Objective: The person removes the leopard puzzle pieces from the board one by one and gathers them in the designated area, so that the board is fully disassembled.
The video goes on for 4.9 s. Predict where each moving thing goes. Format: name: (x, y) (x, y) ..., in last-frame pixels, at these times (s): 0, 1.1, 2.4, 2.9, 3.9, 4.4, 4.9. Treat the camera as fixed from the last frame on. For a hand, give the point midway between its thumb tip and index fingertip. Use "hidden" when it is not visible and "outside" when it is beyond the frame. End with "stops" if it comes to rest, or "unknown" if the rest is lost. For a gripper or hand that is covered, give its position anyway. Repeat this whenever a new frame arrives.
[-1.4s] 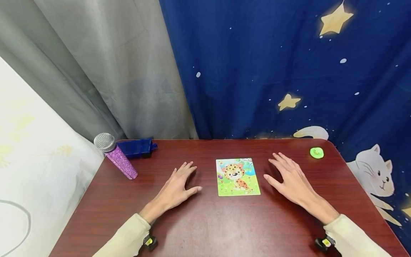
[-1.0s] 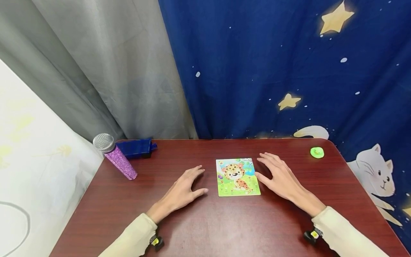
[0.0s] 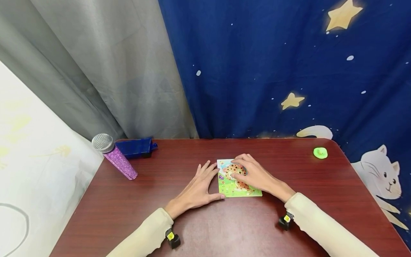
puzzle corner piece with leopard ear: (224, 166) (224, 166) (225, 165) (225, 166) (246, 166) (255, 168) (264, 168)
right hand: (228, 169) (221, 170) (223, 164) (224, 164) (244, 163) (255, 164) (264, 164)

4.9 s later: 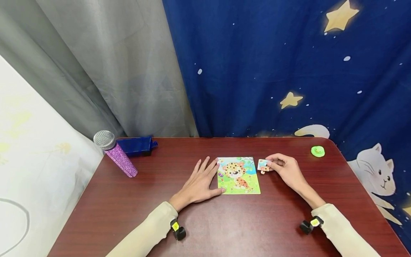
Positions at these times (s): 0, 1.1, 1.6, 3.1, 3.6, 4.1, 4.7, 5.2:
right hand: (263, 162) (266, 162) (266, 162) (246, 166) (239, 165) (235, 166) stops

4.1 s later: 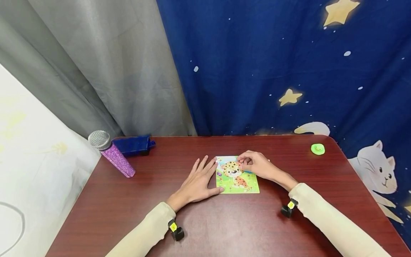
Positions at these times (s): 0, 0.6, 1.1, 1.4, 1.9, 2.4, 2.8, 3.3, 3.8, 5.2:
puzzle edge piece with spotted forehead: (234, 161) (234, 161) (234, 161) (234, 161) (234, 161) (235, 162) (238, 162) (251, 161) (265, 163) (278, 164)
right hand: (234, 165) (233, 166) (232, 166) (233, 166) (233, 162) (233, 164) (235, 163) (249, 160) (265, 160) (280, 163)

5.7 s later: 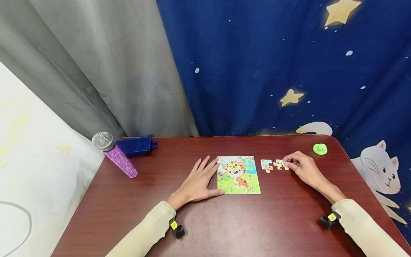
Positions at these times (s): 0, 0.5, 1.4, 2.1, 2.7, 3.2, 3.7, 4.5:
right hand: (282, 163) (278, 162) (253, 166) (244, 168) (243, 167) (244, 167) (244, 163) (254, 157)

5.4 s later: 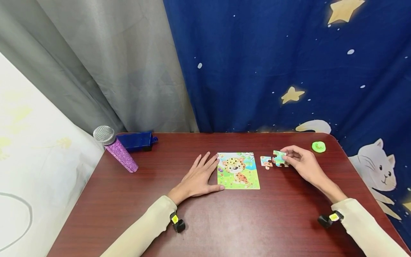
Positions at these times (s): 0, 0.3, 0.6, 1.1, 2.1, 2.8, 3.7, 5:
blue-green puzzle corner piece: (279, 158) (287, 158) (295, 159) (298, 161) stops
right hand: (278, 155) (287, 156) (294, 157) (297, 158) (296, 160) (284, 159) (248, 165) (228, 170)

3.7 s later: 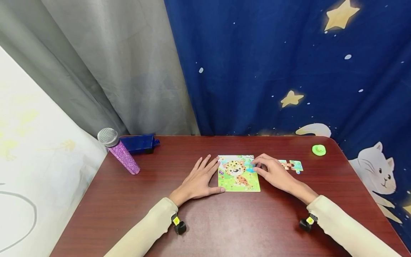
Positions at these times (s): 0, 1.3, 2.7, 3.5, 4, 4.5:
green puzzle piece with purple spot: (225, 173) (225, 173) (225, 171) (226, 172) (227, 172) (240, 168)
right hand: (249, 167) (229, 172) (227, 171) (226, 173) (227, 173) (241, 166)

